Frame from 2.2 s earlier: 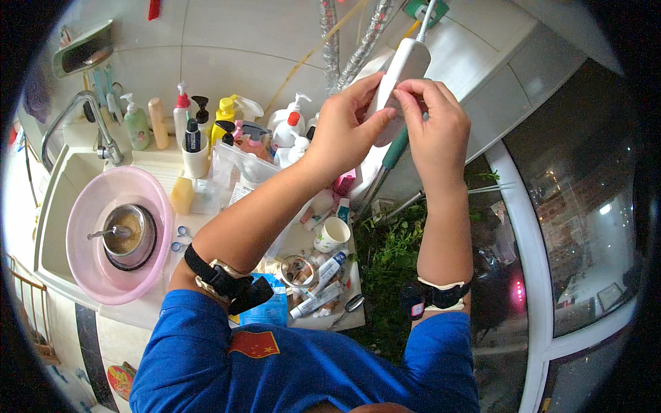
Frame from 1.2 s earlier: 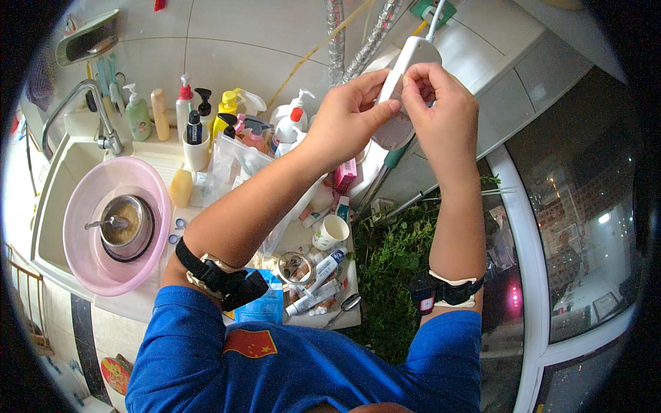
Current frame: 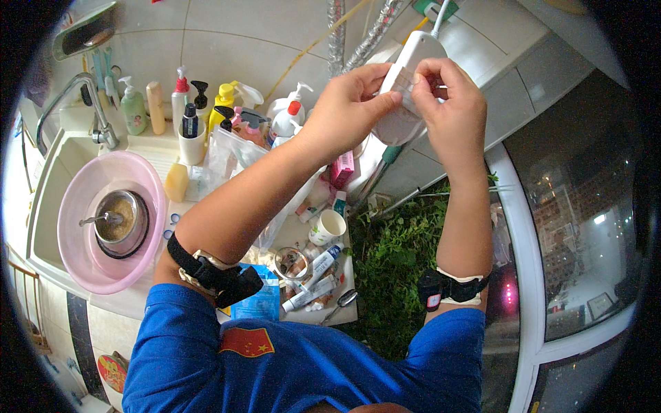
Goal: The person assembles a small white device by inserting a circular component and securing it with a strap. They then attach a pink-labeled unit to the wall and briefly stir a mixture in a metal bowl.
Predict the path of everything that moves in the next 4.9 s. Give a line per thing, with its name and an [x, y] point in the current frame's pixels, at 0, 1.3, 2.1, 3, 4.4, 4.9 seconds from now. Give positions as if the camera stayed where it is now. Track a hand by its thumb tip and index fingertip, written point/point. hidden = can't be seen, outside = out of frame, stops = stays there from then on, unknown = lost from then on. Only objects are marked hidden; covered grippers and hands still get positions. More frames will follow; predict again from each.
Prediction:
white tape backing strip: hidden hidden [415, 78] [440, 112] [405, 82] [414, 91]
right hand: [416, 78]/[422, 74] [409, 82]/[416, 76] [423, 80]/[426, 73] [424, 98]/[433, 97] [408, 82]/[409, 81] [416, 83]/[415, 82]

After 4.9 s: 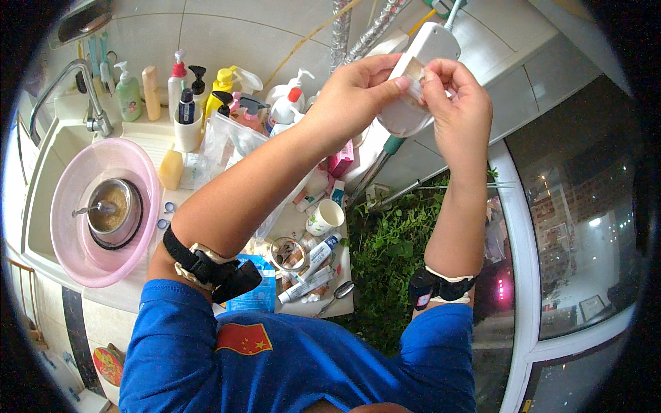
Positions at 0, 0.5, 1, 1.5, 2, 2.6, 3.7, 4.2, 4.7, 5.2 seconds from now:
white corded controller with pink label: [416, 78] [408, 74] [403, 73] [397, 72] [395, 71] [406, 67] [407, 69] [408, 71] [409, 75] [412, 79]
white tape backing strip: [423, 81] [482, 93] [457, 109] [424, 125] [410, 152] hidden hidden hidden hidden [441, 119]
white tape backing strip: hidden [412, 66] [412, 66] hidden hidden hidden hidden hidden [410, 73] [443, 92]
left hand: [410, 80]/[408, 62] [392, 70]/[393, 58] [389, 71]/[391, 59] [383, 66]/[385, 53] [380, 68]/[381, 55] [396, 87]/[393, 57] [400, 90]/[394, 56] [403, 92]/[398, 58] [401, 88]/[398, 60] [397, 84]/[400, 61]
right hand: [426, 72]/[424, 72] [502, 100]/[494, 90] [478, 112]/[473, 106] [440, 134]/[434, 122] [421, 133]/[419, 143] [400, 80]/[406, 79] [406, 79]/[410, 77] [402, 78]/[409, 75] [414, 77]/[416, 76] [462, 96]/[455, 91]

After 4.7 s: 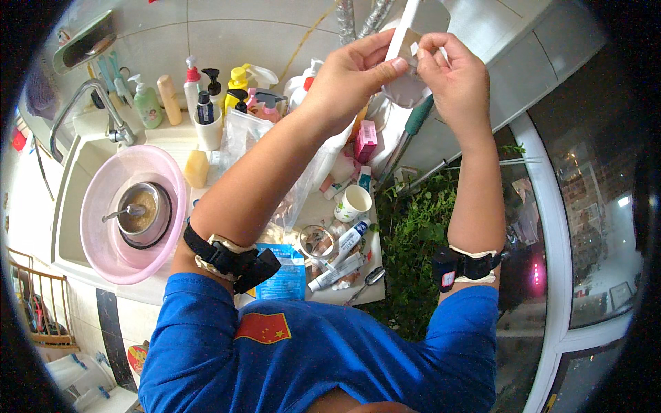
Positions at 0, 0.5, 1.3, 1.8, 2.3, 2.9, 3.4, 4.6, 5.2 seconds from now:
white tape backing strip: hidden [456, 93] [463, 125] hidden hidden hidden [445, 63] [447, 65] [456, 69]
white tape backing strip: [415, 49] [455, 65] [468, 127] hidden hidden hidden hidden hidden hidden
left hand: [407, 64]/[401, 37] [401, 60]/[404, 38] [391, 55]/[395, 38] [397, 67]/[402, 46] [403, 75]/[403, 49] [404, 75]/[404, 49] [404, 74]/[404, 48] stops
right hand: [420, 52]/[421, 51] [475, 67]/[466, 62] [475, 89]/[469, 90] [411, 59]/[416, 57] [411, 61]/[415, 59] [411, 58]/[419, 55] [410, 54]/[418, 52] [407, 61]/[411, 55] [420, 55]/[418, 50]

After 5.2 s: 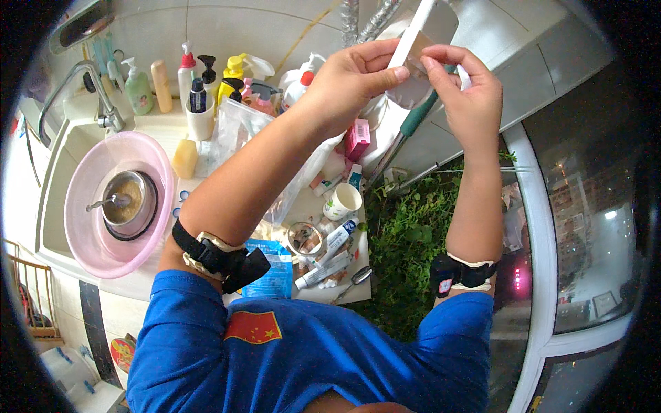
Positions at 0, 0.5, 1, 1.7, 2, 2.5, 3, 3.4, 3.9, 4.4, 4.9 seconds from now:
white corded controller with pink label: [420, 52] [419, 50] [417, 49] [418, 50] [416, 51] [411, 46] [428, 48] [470, 30] [470, 14] [477, 22] [476, 22]
white tape backing strip: [463, 76] [458, 85] [448, 75] [442, 71] [470, 78] [469, 136] [500, 83] [507, 62] stops
white tape backing strip: hidden hidden hidden hidden [434, 64] [482, 107] hidden hidden hidden hidden hidden
left hand: [408, 72]/[411, 47] [407, 71]/[409, 47] [405, 72]/[406, 46] [405, 74]/[407, 48] [401, 71]/[403, 46] [389, 64]/[394, 41] [420, 70]/[422, 49] [452, 54]/[458, 13] [463, 36]/[451, 18] [472, 47]/[459, 28] [472, 49]/[460, 26]
right hand: [428, 59]/[427, 54] [421, 67]/[427, 61] [418, 63]/[423, 60] [414, 61]/[420, 58] [449, 63]/[446, 60] [485, 99]/[481, 105] [489, 60]/[504, 65] [499, 41]/[516, 51] [497, 45]/[507, 55] stops

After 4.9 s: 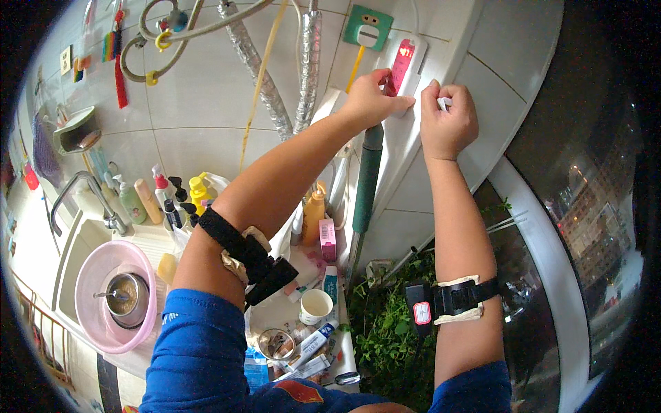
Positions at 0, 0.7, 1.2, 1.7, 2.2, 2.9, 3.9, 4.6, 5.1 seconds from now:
white tape backing strip: [444, 103] [449, 105] [455, 104] [455, 103] [457, 107] [447, 100] outside outside hidden
left hand: [410, 102]/[393, 80] [417, 106]/[388, 77] [414, 93]/[396, 79] [417, 97]/[392, 77] [404, 97]/[382, 77] [377, 92]/[332, 59] outside outside outside
right hand: [431, 83]/[441, 94] [435, 83]/[445, 96] [438, 81]/[448, 95] [440, 80]/[449, 95] [440, 83]/[449, 98] [433, 82]/[444, 93] outside outside outside

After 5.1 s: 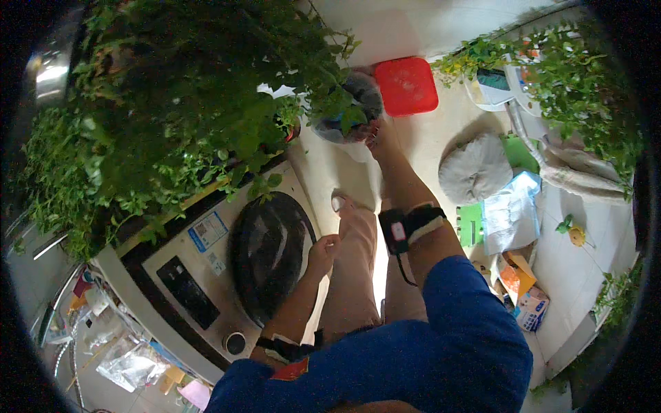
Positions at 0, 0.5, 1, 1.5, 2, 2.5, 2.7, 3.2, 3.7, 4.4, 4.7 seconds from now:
metal spoon: [228, 406] [228, 406] [228, 406] [228, 406] [228, 406] [228, 406] [228, 406] [228, 406] [225, 395] [209, 393] [215, 393]
left hand: [338, 242]/[338, 237] [330, 241]/[328, 232] [358, 283]/[344, 245] [370, 336]/[352, 328] [288, 368]/[287, 362] [298, 394]/[298, 390] outside outside [242, 405]/[235, 403] [216, 403]/[212, 399] [220, 403]/[217, 399]
right hand: [379, 113]/[370, 121] [374, 113]/[365, 112] [361, 254]/[322, 270] [358, 339]/[316, 342] [381, 351]/[367, 326] [395, 393]/[385, 377] [402, 377]/[395, 359] [323, 393]/[316, 383] [263, 412]/[255, 407] outside [232, 407]/[224, 405]

